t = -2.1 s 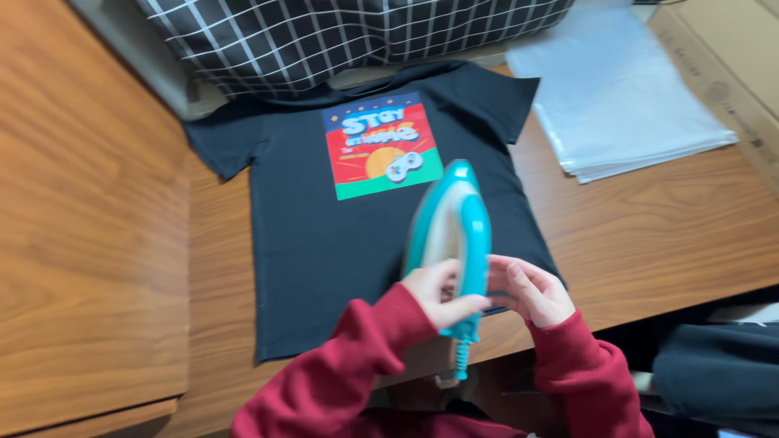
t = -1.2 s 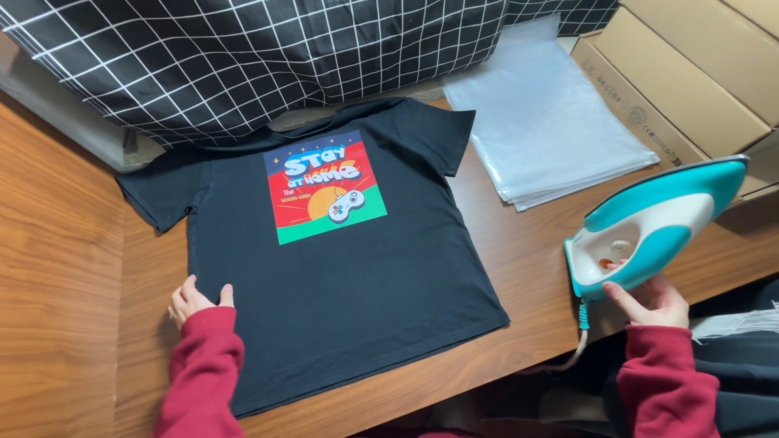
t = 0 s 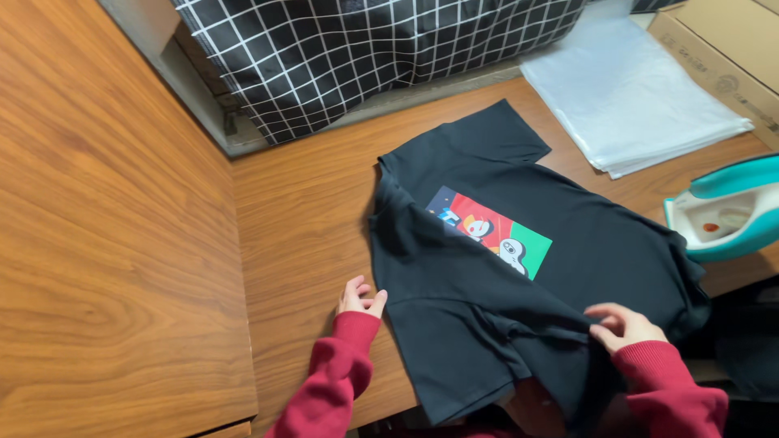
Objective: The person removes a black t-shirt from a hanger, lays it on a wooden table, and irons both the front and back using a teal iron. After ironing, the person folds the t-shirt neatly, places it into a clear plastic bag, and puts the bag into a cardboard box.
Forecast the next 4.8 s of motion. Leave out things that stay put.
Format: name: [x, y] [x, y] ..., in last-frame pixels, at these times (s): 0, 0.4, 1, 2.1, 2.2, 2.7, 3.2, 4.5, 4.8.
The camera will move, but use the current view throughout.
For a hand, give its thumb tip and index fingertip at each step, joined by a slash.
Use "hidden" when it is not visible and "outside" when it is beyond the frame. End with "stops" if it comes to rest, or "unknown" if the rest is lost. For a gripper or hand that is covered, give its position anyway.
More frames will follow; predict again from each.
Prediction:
black t-shirt: [523, 262] [535, 269] [544, 320] outside outside [544, 249] [488, 196] [498, 218] [498, 218]
left hand: [382, 292]/[361, 279] [457, 324]/[454, 297] [421, 316]/[417, 257] outside outside [362, 185]/[355, 185] [370, 125]/[364, 123] [411, 225]/[394, 209] [482, 247]/[461, 225]
right hand: [595, 330]/[588, 316] [439, 346]/[449, 287] [698, 415]/[672, 404] [738, 346]/[727, 335] [731, 314]/[727, 300] [697, 103]/[697, 90] [581, 94]/[573, 89] [607, 155]/[612, 151] [598, 243]/[592, 240]

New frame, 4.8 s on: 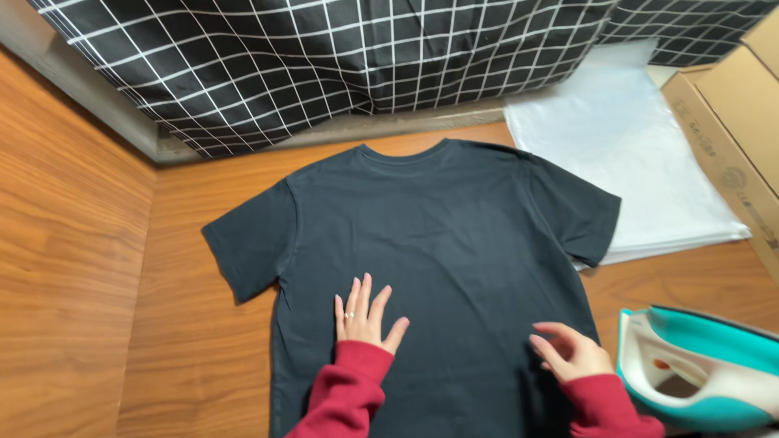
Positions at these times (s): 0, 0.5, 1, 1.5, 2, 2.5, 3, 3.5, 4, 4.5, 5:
teal and white iron: [700, 371] [715, 372] [732, 392] [399, 422] [183, 291] [232, 244] [259, 249] [177, 285] [283, 248] [344, 229] [482, 213]
left hand: [405, 320]/[388, 289] [402, 314]/[388, 287] [289, 310]/[296, 298] [222, 294]/[223, 281] [238, 267]/[235, 241] [232, 271]/[230, 244] [272, 222]/[279, 225] [199, 250]/[230, 254] [279, 259]/[271, 233] [265, 265]/[256, 241] [264, 264]/[254, 238]
right hand: [535, 340]/[532, 332] [628, 410]/outside [718, 397]/[708, 400] [435, 403]/[430, 377] [216, 267]/[228, 276] [243, 202]/[255, 220] [341, 309]/[348, 290] [226, 295]/[243, 275] [283, 252]/[298, 233] [346, 225]/[357, 215] [483, 207]/[499, 204]

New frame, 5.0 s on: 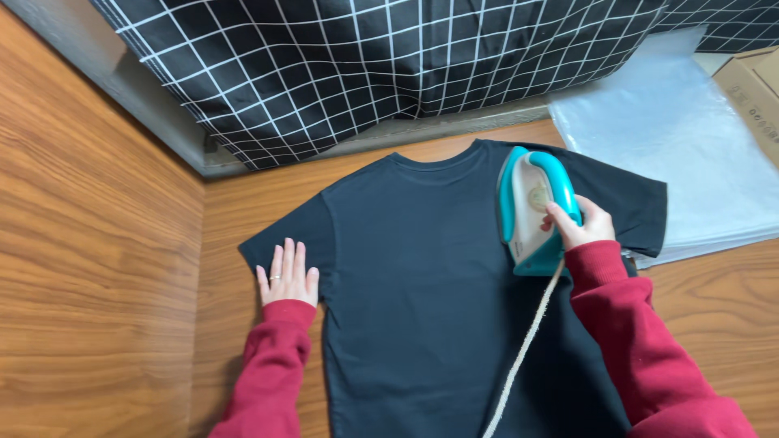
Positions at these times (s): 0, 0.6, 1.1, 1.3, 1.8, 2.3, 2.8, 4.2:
teal and white iron: [536, 211] [554, 216] [544, 206] [494, 215] [374, 251] [464, 290] [546, 270] [573, 243]
left hand: [314, 271]/[302, 245] [504, 204]/[494, 197] [569, 183]/[562, 203] [504, 187]/[504, 202] [359, 223]/[366, 233] [483, 270]/[476, 280] [394, 287]/[365, 265] [599, 242]/[581, 229]
right hand: [540, 204]/[554, 200] [612, 234]/[592, 223] [603, 254]/[584, 242] [604, 251]/[583, 241] [597, 252]/[577, 244] [488, 272]/[475, 259] [563, 268]/[566, 238] [603, 244]/[608, 232]

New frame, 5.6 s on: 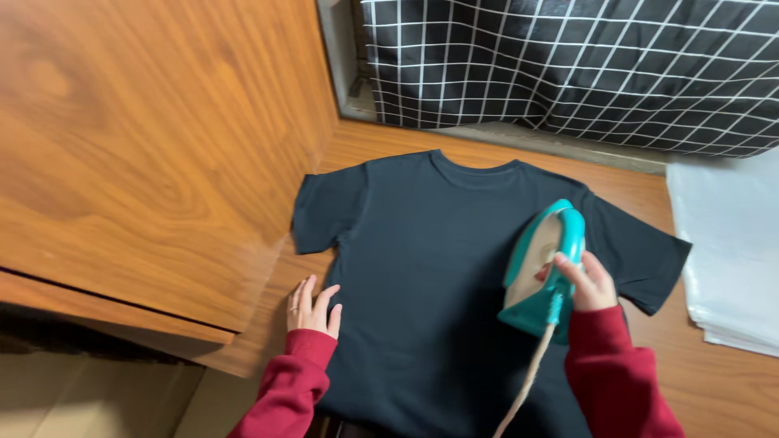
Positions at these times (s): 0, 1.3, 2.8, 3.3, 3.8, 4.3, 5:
teal and white iron: [544, 270] [544, 338] [424, 304] [362, 291] [355, 294] [338, 371] outside
left hand: [336, 305]/[336, 288] [327, 285]/[335, 264] [439, 294]/[437, 314] [329, 279]/[336, 275] [311, 323]/[320, 303] stops
right hand: [559, 257]/[555, 261] [552, 335]/[562, 326] [610, 409]/[601, 397] [590, 387]/[597, 385] [341, 279]/[346, 275] [313, 382]/[316, 373] outside

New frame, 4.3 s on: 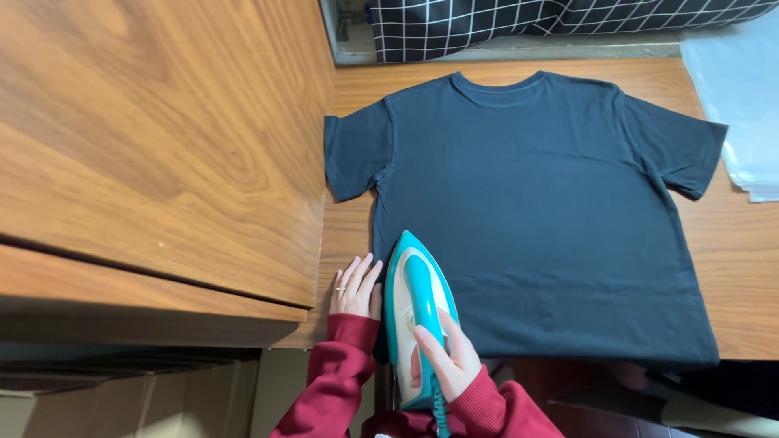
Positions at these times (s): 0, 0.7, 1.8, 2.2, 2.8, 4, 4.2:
black t-shirt: [523, 213] [523, 213] [523, 213] [523, 213] [513, 223] [535, 165] [535, 165]
teal and white iron: [420, 316] [676, 324] [545, 303] [409, 308] [403, 318] [403, 318] [423, 219]
left hand: [375, 285]/[381, 265] [371, 285]/[379, 263] [606, 347]/[585, 325] [416, 345]/[415, 317] [376, 240]/[367, 240] [391, 226]/[379, 205] [396, 250]/[396, 225]
right hand: [418, 327]/[412, 320] [728, 322]/[709, 320] [719, 331]/[703, 335] [737, 316]/[708, 333] [617, 270]/[641, 250] [450, 188]/[446, 170] [429, 193]/[428, 187]

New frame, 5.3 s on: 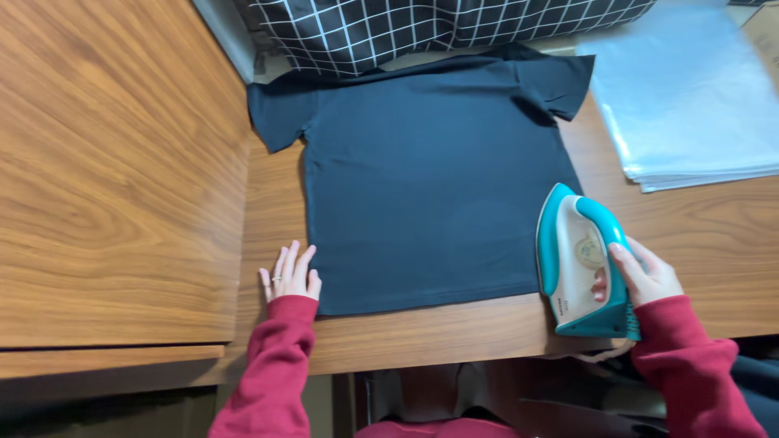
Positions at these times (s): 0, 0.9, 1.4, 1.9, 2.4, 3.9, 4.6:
black t-shirt: [432, 183] [432, 183] [432, 183] [432, 183] [432, 183] [479, 206] [507, 255]
teal and white iron: [584, 262] [563, 257] [390, 286] [334, 298] [578, 249] [751, 263] [751, 263]
left hand: [313, 274]/[312, 248] [625, 267]/[605, 262] [401, 296]/[404, 298] [344, 306]/[346, 287] [627, 326]/[629, 285] [421, 316]/[409, 270] [358, 268]/[325, 245]
right hand: [613, 244]/[601, 241] [617, 259]/[594, 252] [617, 263]/[605, 256] [612, 261]/[609, 256] [635, 256]/[590, 255] [537, 284]/[539, 273] [596, 360]/[587, 341]

